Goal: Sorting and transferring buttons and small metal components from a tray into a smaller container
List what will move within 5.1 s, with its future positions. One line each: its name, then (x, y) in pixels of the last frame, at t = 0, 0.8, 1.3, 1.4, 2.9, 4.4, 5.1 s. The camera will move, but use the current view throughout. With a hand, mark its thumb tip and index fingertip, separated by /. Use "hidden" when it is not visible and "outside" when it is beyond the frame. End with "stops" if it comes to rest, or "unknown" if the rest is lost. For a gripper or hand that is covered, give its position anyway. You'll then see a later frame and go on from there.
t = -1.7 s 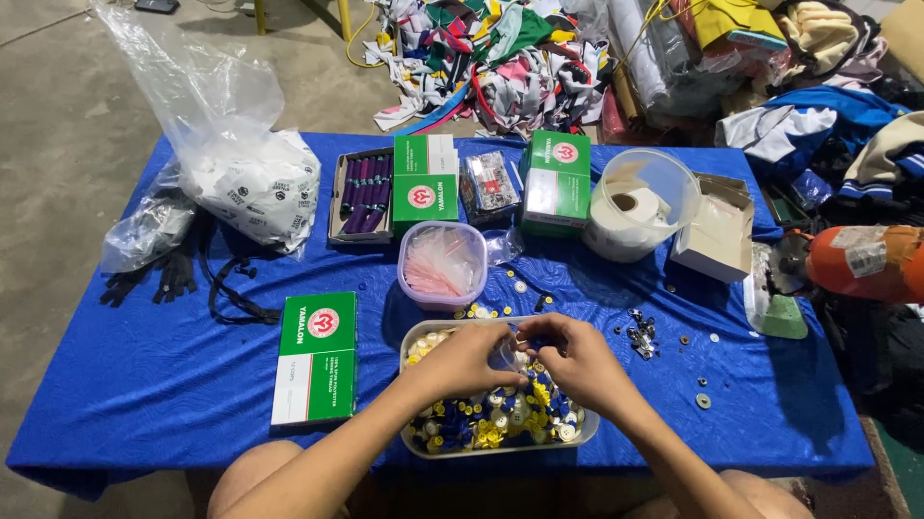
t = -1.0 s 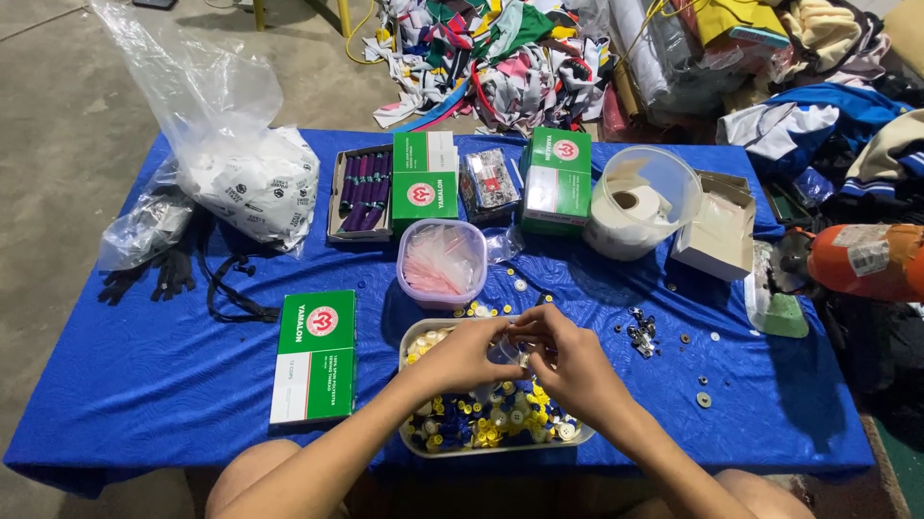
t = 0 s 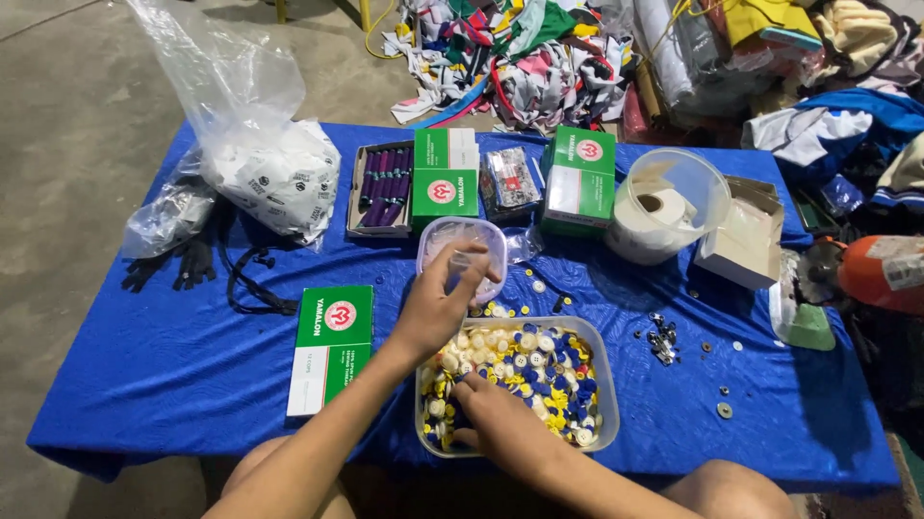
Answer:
small clear zip bag: (465, 265) (486, 329) (486, 325) (485, 325) (486, 327) (511, 358) (517, 356)
bunch of blue buttons: hidden (523, 343) (526, 348) (527, 350) hidden hidden (541, 353)
left hand: (486, 261)/(491, 255) (520, 364)/(511, 332) (519, 359)/(512, 329) (521, 356)/(514, 330) (515, 349)/(517, 331) (528, 391)/(527, 345) (550, 393)/(540, 335)
right hand: (457, 441)/(451, 395) (520, 340)/(511, 334) (526, 337)/(509, 331) (517, 335)/(504, 329) (513, 345)/(507, 332) (528, 357)/(514, 340) (538, 361)/(517, 327)

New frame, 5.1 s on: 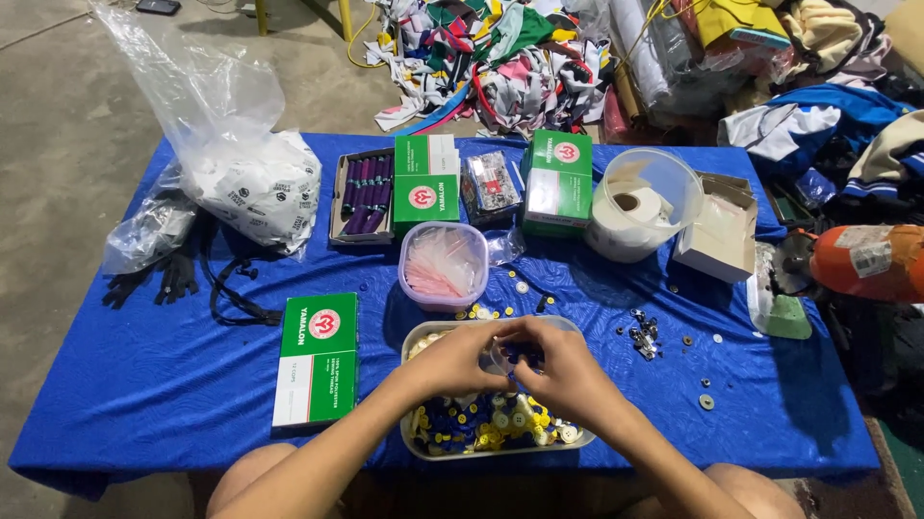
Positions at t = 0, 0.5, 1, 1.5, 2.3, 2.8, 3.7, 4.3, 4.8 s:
small clear zip bag: (497, 356) (499, 358) (500, 348) (486, 302) (441, 279) (462, 300) (480, 332) (488, 334) (491, 334)
left hand: (529, 392)/(519, 336) (521, 393)/(514, 340) (518, 375)/(509, 332) (513, 314)/(499, 299) (463, 264)/(472, 267) (487, 292)/(491, 293) (484, 305)/(509, 300) (514, 364)/(516, 307) (520, 364)/(518, 314)
right hand: (517, 360)/(497, 328) (530, 356)/(507, 327) (528, 356)/(500, 335) (522, 366)/(520, 353) (432, 451)/(426, 418) (469, 392)/(463, 385) (507, 341)/(499, 326) (513, 336)/(503, 314) (513, 329)/(507, 329)

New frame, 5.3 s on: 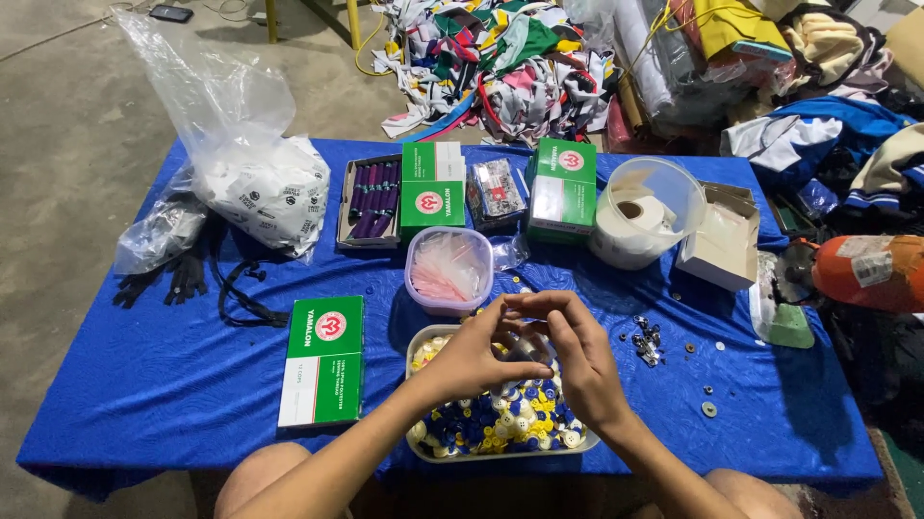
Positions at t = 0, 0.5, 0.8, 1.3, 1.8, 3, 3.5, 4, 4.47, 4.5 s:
small clear zip bag: (523, 343) (522, 342) (521, 342) (513, 336) (511, 340) (512, 321) (519, 327) (498, 336) stops
left hand: (549, 376)/(539, 312) (548, 358)/(544, 308) (541, 339)/(540, 318) (522, 305)/(537, 307) (525, 311)/(535, 327) (519, 337)/(532, 347) (516, 346)/(527, 358) (515, 351)/(524, 343) (506, 352)/(511, 337) (504, 352)/(509, 336)
right hand: (555, 310)/(520, 300) (555, 331)/(528, 301) (555, 335)/(535, 306) (529, 331)/(523, 347) (528, 352)/(520, 353) (524, 341)/(513, 328) (528, 348)/(529, 342) (521, 357)/(513, 344) (531, 350)/(531, 342) (531, 348)/(532, 339)

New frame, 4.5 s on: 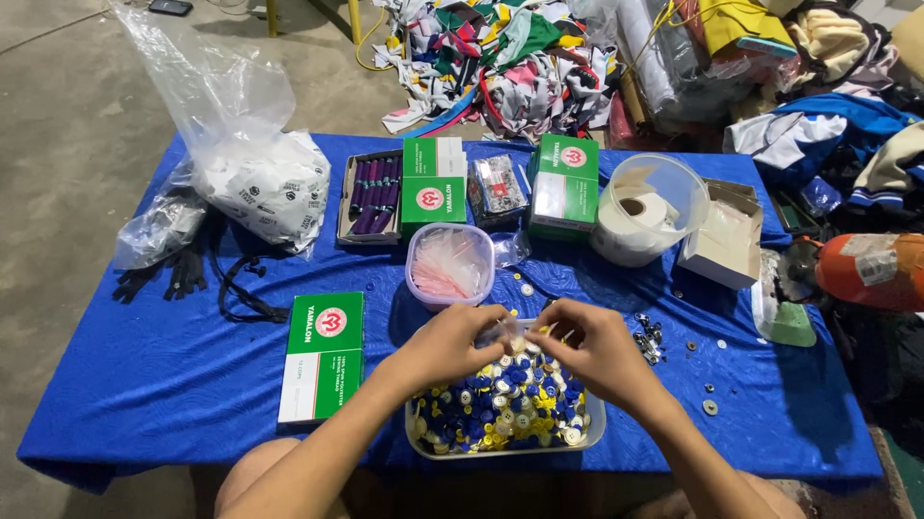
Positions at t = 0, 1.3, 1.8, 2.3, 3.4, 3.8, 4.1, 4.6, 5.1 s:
small clear zip bag: (502, 333) (481, 289) (482, 321) (478, 318) (480, 322) (479, 325) (493, 330) (499, 346) (501, 346)
left hand: (506, 349)/(510, 334) (480, 285)/(498, 283) (508, 337)/(509, 324) (499, 342)/(507, 315) (498, 344)/(509, 315) (500, 344)/(503, 315) (508, 349)/(508, 319) (511, 370)/(509, 333) (515, 373)/(507, 333)
right hand: (533, 345)/(533, 336) (446, 422)/(435, 416) (504, 350)/(498, 334) (506, 345)/(495, 328) (508, 340)/(488, 327) (505, 344)/(496, 324) (527, 325)/(517, 309) (518, 350)/(509, 318) (527, 348)/(515, 314)

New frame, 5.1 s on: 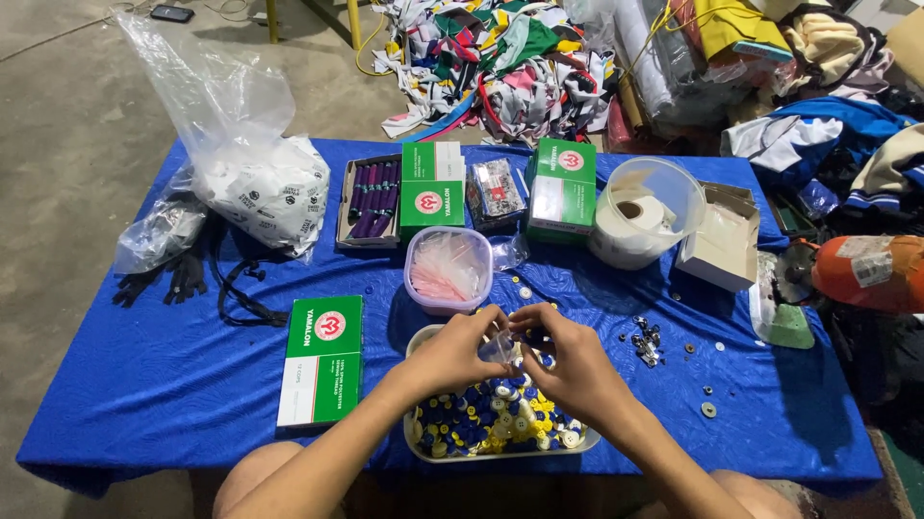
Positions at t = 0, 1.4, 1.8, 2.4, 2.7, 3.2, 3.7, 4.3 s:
right hand: (525, 349)/(513, 315) (527, 342)/(509, 321) (527, 339)/(512, 321) (517, 352)/(509, 335) (521, 348)/(507, 328) (516, 347)/(512, 328) (517, 351)/(512, 339) (525, 342)/(513, 305)

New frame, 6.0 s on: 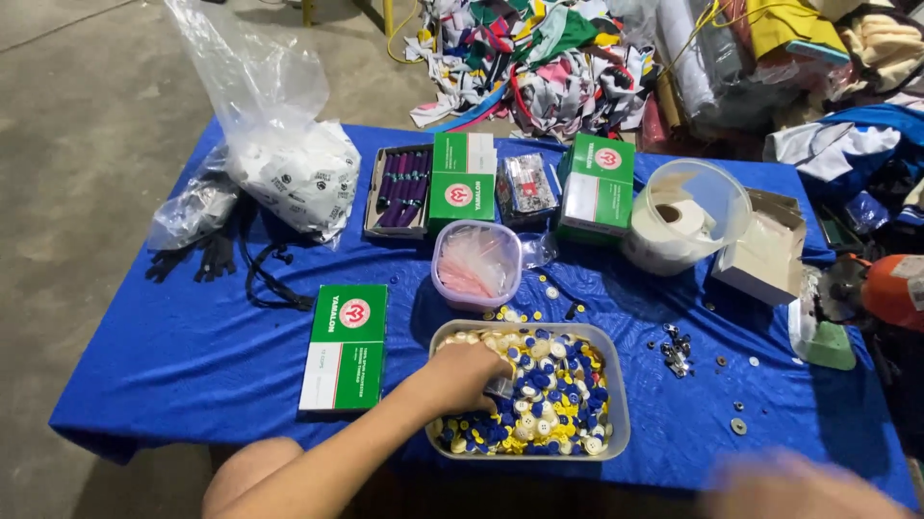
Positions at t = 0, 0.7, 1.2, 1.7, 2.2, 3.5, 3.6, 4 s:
small clear zip bag: (500, 385) (505, 381) (496, 378) (498, 378) (502, 351) (515, 357) (515, 355) (518, 342)
bunch of blue buttons: hidden hidden hidden hidden (527, 368) (551, 364) stops
left hand: (492, 410)/(505, 380) (498, 397)/(504, 384) (486, 403)/(486, 385) (487, 398)/(482, 386) (516, 371)/(520, 361) (541, 366)/(546, 353) (542, 365)/(546, 353) (552, 354)/(542, 321)

